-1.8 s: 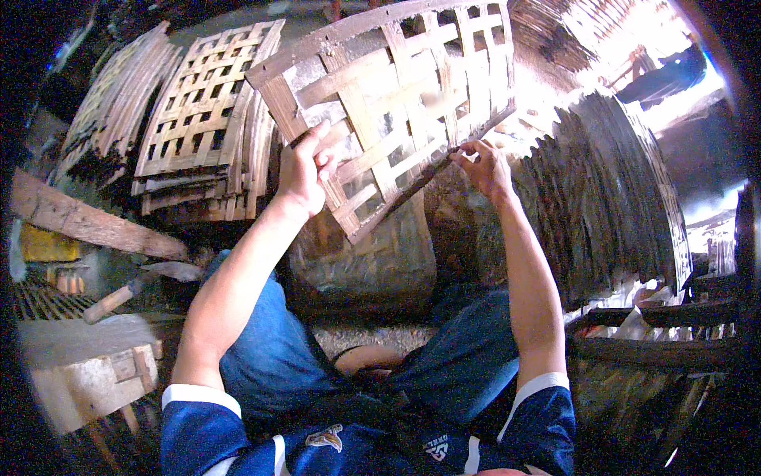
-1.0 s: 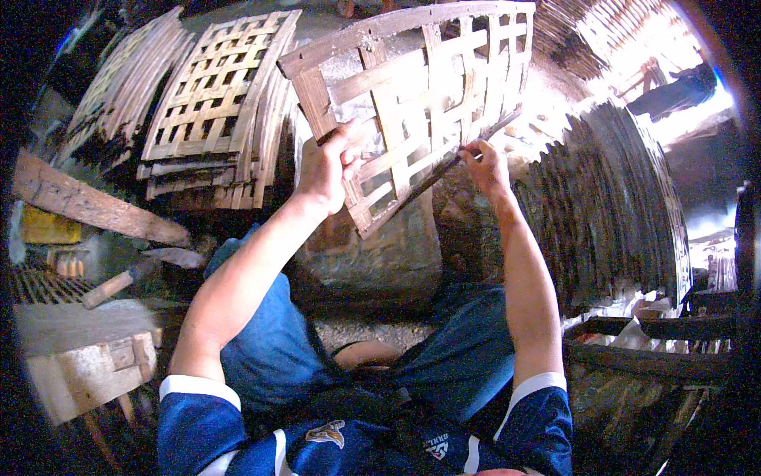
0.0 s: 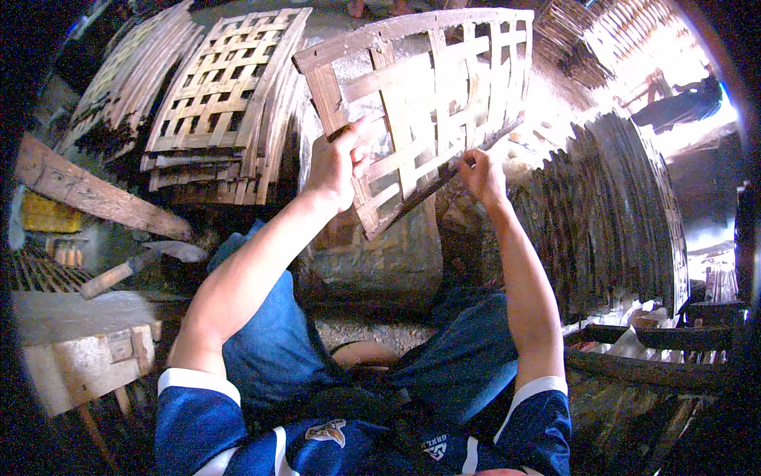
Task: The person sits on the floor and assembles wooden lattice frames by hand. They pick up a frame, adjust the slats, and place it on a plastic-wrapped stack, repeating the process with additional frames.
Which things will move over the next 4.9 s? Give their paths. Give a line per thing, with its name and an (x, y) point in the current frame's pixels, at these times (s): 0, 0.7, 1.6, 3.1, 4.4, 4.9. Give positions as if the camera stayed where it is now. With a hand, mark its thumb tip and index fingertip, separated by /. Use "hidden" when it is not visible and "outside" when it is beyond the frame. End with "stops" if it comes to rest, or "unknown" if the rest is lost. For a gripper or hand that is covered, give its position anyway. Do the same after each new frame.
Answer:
woven wooden lattice frame: (426, 109) (422, 103) (452, 126) (458, 156) (465, 167) (475, 168)
left hand: (363, 119)/(364, 126) (348, 106)/(351, 112) (370, 130)/(366, 133) (382, 146)/(385, 148) (394, 159)/(392, 162) (411, 171)/(409, 180)
right hand: (459, 162)/(464, 164) (526, 178)/(539, 166) (542, 122)/(539, 119) (555, 163)/(558, 163) (540, 135)/(554, 134) (552, 139)/(560, 140)

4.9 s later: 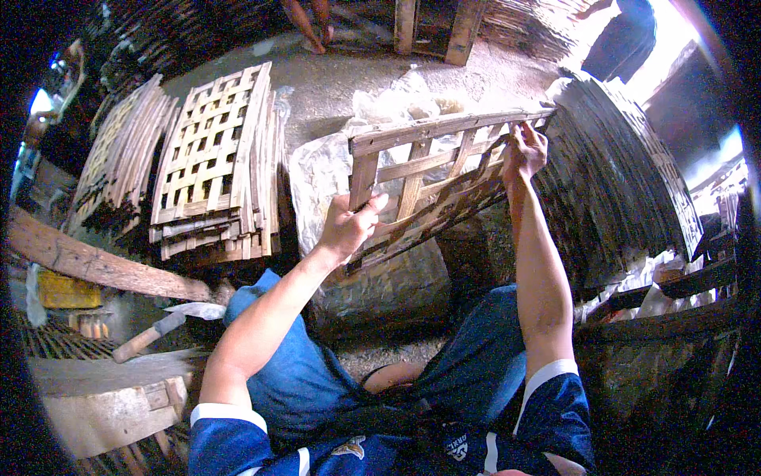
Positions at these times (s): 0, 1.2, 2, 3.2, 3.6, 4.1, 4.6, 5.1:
woven wooden lattice frame: (445, 176) (436, 179) (430, 181) (394, 155) (379, 141) (374, 139) (377, 147) (367, 145)
left hand: (382, 196)/(383, 205) (378, 189)/(387, 188) (369, 183)/(381, 184) (320, 154)/(332, 154) (298, 145)/(312, 145) (294, 143)/(309, 143) (301, 149)/(312, 146) (296, 144)/(309, 142)
right hand: (514, 125)/(523, 124) (502, 122)/(511, 121) (488, 120)/(481, 124) (531, 156)/(537, 154) (469, 157)/(468, 148) (437, 185)/(425, 173) (436, 191)/(433, 188) (409, 205)/(403, 191)

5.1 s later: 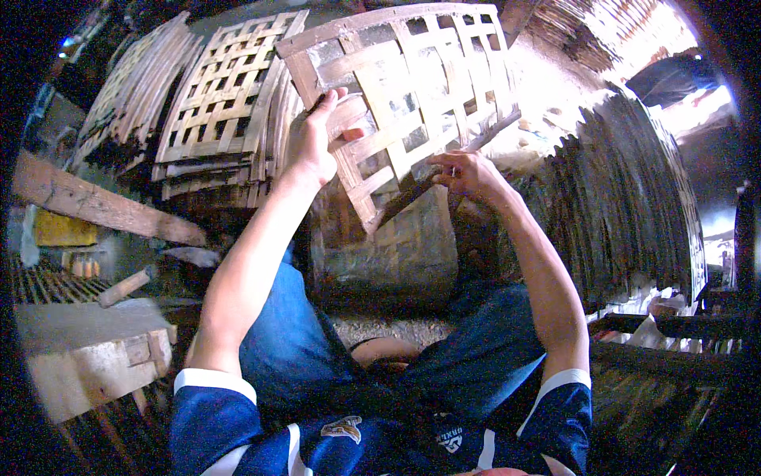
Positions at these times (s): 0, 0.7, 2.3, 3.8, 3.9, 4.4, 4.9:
left hand: (331, 91)/(345, 93) (341, 91)/(354, 94) (333, 86)/(348, 88) (365, 98)/(379, 99) (366, 98)/(378, 101) (373, 100)/(384, 103) (358, 93)/(372, 99)
right hand: (438, 179)/(434, 163) (424, 186)/(422, 180) (505, 153)/(506, 156) (399, 204)/(398, 199) (400, 202)/(398, 198) (393, 205)/(394, 200) (425, 170)/(425, 167)

